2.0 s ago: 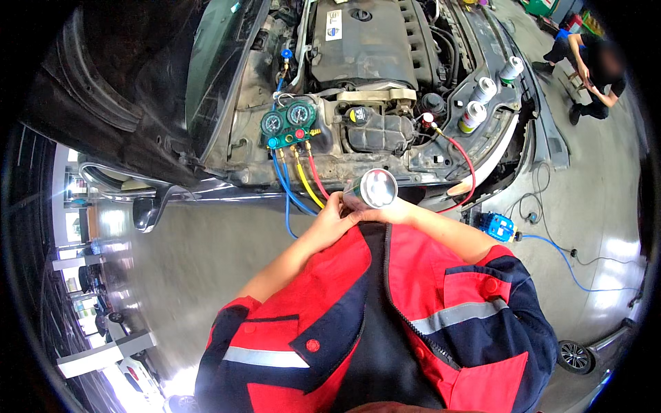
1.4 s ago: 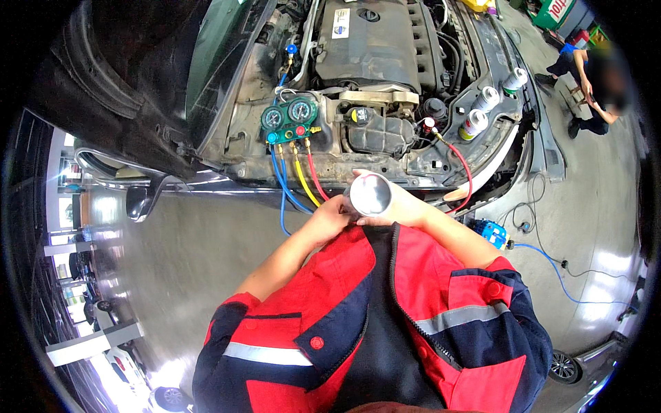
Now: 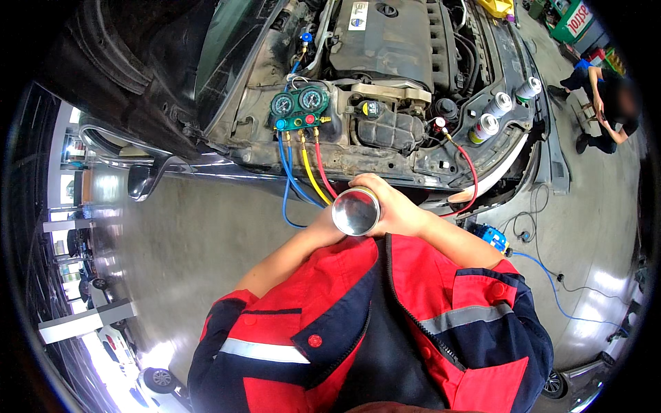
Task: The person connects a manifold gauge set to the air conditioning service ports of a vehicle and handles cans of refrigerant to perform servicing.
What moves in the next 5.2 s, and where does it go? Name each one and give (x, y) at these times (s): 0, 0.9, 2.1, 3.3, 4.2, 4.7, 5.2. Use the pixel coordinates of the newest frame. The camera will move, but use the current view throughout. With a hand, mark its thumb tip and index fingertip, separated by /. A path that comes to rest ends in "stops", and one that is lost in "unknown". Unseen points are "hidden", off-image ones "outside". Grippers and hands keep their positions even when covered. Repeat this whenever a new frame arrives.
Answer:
white and green refrigerant can with red tap: (355, 211) (342, 190) hidden (335, 188) stops
yellow charging hose: (312, 179) (305, 168) hidden (300, 173) stops
left hand: (367, 221)/(369, 205) (340, 210)/(347, 192) (291, 129)/(283, 122) (288, 131)/(289, 120) (295, 123)/(281, 123) (296, 120)/(280, 125) (294, 117)/(280, 125)
right hand: (365, 229)/(354, 184) (335, 215)/(342, 166) unknown

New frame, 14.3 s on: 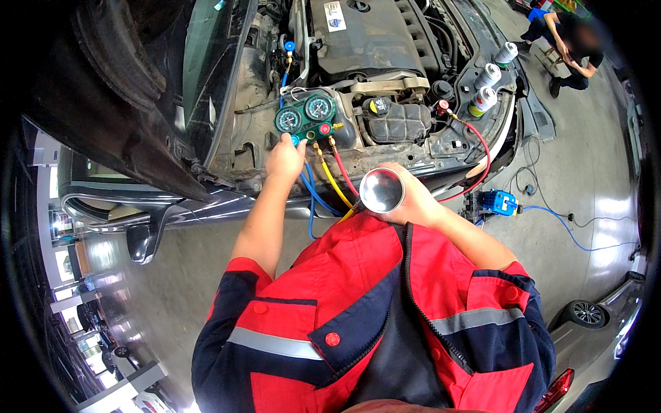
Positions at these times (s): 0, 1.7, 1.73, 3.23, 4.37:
white and green refrigerant can with red tap: (380, 191) (382, 189) (382, 189) (332, 107) (256, 153)
yellow charging hose: (337, 189) (336, 188) (337, 188) (332, 202) (298, 250)
left hand: (304, 141)/(288, 144) (304, 141)/(287, 142) (304, 141)/(287, 142) (368, 141)/(341, 112) (319, 176)/(308, 142)
right hand: (380, 213)/(378, 168) (379, 212)/(377, 168) (379, 212)/(377, 168) (409, 161)/(409, 148) (396, 169)/(393, 162)

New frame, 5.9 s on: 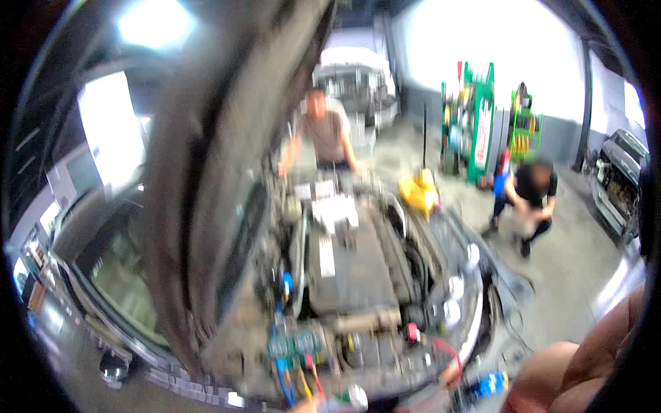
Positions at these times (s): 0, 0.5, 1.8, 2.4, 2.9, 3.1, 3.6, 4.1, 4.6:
white and green refrigerant can with red tap: (349, 400) (348, 393) (339, 358) (375, 404) (389, 385) (385, 394) (385, 389) (373, 396) (370, 399)
yellow charging hose: (306, 386) outside outside (310, 399) outside outside outside (325, 411) (324, 410)
left hand: outside/(338, 395) outside/(334, 388) (339, 380)/(327, 363) (342, 381)/(357, 379) (345, 400)/(357, 406) (350, 404)/outside (345, 406)/outside (295, 364)/(286, 361) (297, 365)/(288, 359)
right hand: (473, 407)/(464, 340) outside/(568, 341) (385, 410)/(375, 401) (368, 405)/(376, 375) (374, 388)/(387, 364) (369, 392)/(382, 368) (368, 399)/(379, 369) (361, 409)/(373, 382) (360, 412)/(370, 381)

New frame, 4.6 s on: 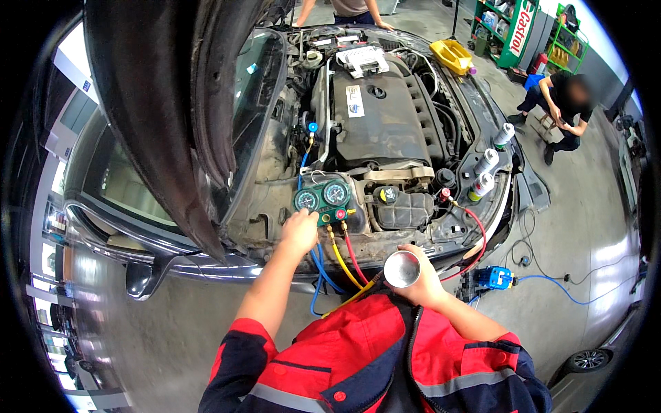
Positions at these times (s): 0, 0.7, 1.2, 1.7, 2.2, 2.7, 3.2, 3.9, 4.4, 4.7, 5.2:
white and green refrigerant can with red tap: (402, 269) (402, 270) (401, 272) (400, 274) (400, 273) (395, 291) (387, 295) (324, 381) (367, 363) (395, 341) (394, 347)
yellow charging hose: (353, 281) (355, 281) (355, 279) (355, 276) (357, 275) (357, 279) (356, 286) (362, 333) (365, 334) (364, 308) (373, 303)
left hand: (321, 225)/(312, 218) (322, 222)/(307, 221) (320, 220)/(303, 225) (318, 224)/(301, 224) (331, 228)/(315, 222) (365, 272)/(382, 274) (349, 300)/(363, 304) (297, 355)/(313, 364) (327, 360)/(344, 365) (367, 352)/(368, 349) (405, 355)/(390, 337)
right hand: (390, 285)/(403, 247) (392, 286)/(403, 249) (392, 287)/(405, 249) (391, 287)/(406, 249) (392, 285)/(402, 249) (399, 306)/(387, 270) (409, 296)/(401, 270) (402, 348)/(398, 331) (392, 363)/(383, 345) (405, 355)/(407, 324) (429, 353)/(415, 336)

